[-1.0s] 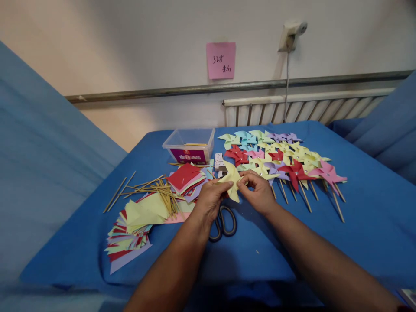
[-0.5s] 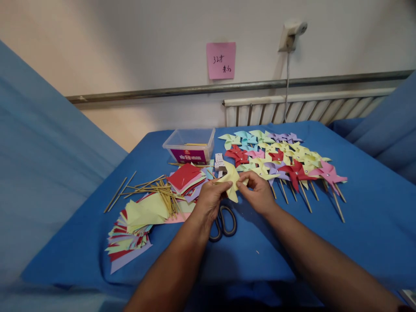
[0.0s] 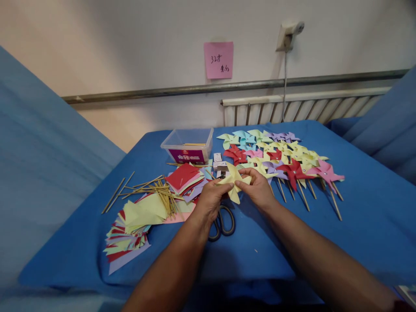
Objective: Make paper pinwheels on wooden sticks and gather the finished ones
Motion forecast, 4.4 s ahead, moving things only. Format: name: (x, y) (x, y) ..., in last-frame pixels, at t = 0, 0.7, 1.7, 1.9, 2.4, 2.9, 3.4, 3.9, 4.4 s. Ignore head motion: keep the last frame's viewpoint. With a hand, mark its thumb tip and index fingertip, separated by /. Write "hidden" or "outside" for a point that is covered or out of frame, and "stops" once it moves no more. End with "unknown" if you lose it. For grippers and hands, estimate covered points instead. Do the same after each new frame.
yellow paper pinwheel: (233, 180) (233, 185) (205, 166) stops
left hand: (236, 184)/(234, 180) (233, 188)/(230, 191) (206, 170)/(205, 173) stops
right hand: (235, 181)/(239, 173) (235, 186)/(236, 176) (223, 177)/(222, 174) (223, 176)/(221, 175) (223, 177)/(223, 173) (223, 175)/(223, 175) (222, 176)/(220, 176) (220, 176)/(219, 175) (224, 174)/(223, 174)

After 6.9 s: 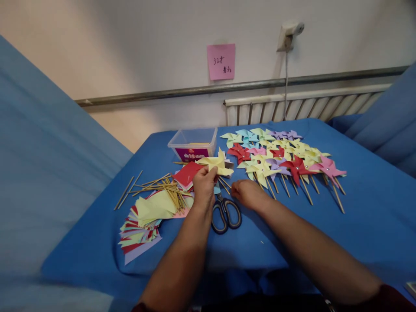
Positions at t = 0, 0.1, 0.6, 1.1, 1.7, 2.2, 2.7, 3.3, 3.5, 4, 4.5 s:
yellow paper pinwheel: (217, 165) (218, 164) (219, 165) (221, 165) (225, 167) (233, 172) (233, 172) (232, 170) stops
left hand: (218, 166)/(216, 171) (218, 166)/(217, 169) (219, 168)/(218, 169) (221, 169)/(220, 171) (225, 171)/(224, 173) (236, 175)/(233, 177) stops
right hand: (235, 193)/(234, 196) (235, 193)/(234, 193) (239, 193)/(236, 194) (238, 193)/(237, 194) (237, 178)/(237, 176) stops

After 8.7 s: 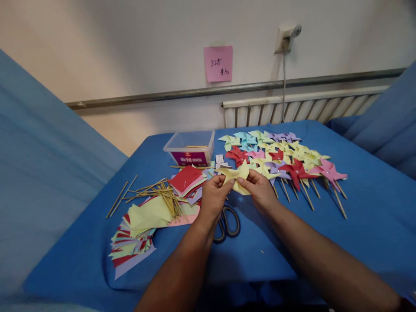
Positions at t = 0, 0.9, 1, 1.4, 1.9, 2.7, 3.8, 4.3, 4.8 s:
yellow paper pinwheel: (236, 177) (236, 175) (237, 173) (234, 170) (227, 171) (197, 167) (209, 166) (208, 168) (226, 173)
wooden stick: hidden hidden hidden hidden hidden (221, 189) (223, 193) (239, 202) (237, 201)
left hand: (236, 180)/(232, 182) (236, 180)/(233, 182) (234, 179)/(229, 175) (238, 182)/(236, 176) (232, 178)/(231, 174) (204, 169)/(199, 168) (213, 169)/(208, 167) (212, 170)/(207, 169) (228, 177)/(222, 177)
right hand: (237, 180)/(237, 174) (236, 178)/(235, 176) (238, 175)/(239, 175) (239, 179)/(235, 178) (232, 186)/(226, 175) (227, 191)/(227, 186) (223, 204)/(224, 197) (231, 185)/(231, 187) (231, 183)/(230, 184)

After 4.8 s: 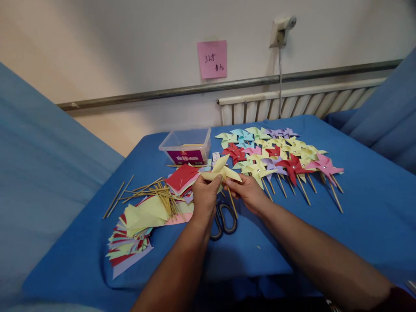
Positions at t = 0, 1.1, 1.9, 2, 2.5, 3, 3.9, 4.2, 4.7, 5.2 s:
yellow paper pinwheel: (221, 171) (224, 172) (224, 173) (224, 173) (224, 172) (225, 169) (233, 161) stops
wooden stick: (232, 199) (228, 198) (227, 199) (227, 199) (228, 198) (230, 194) (239, 186) (237, 185) stops
left hand: (223, 175)/(218, 176) (223, 177)/(220, 180) (224, 177)/(220, 180) (223, 176)/(220, 180) (223, 177)/(220, 180) (225, 174)/(222, 176) (231, 166)/(229, 169) stops
right hand: (225, 181)/(225, 182) (226, 182)/(226, 183) (225, 183)/(227, 183) (225, 184)/(227, 183) (225, 184)/(228, 184) (227, 177)/(229, 179) (235, 168)/(234, 169) (235, 170)/(233, 169) stops

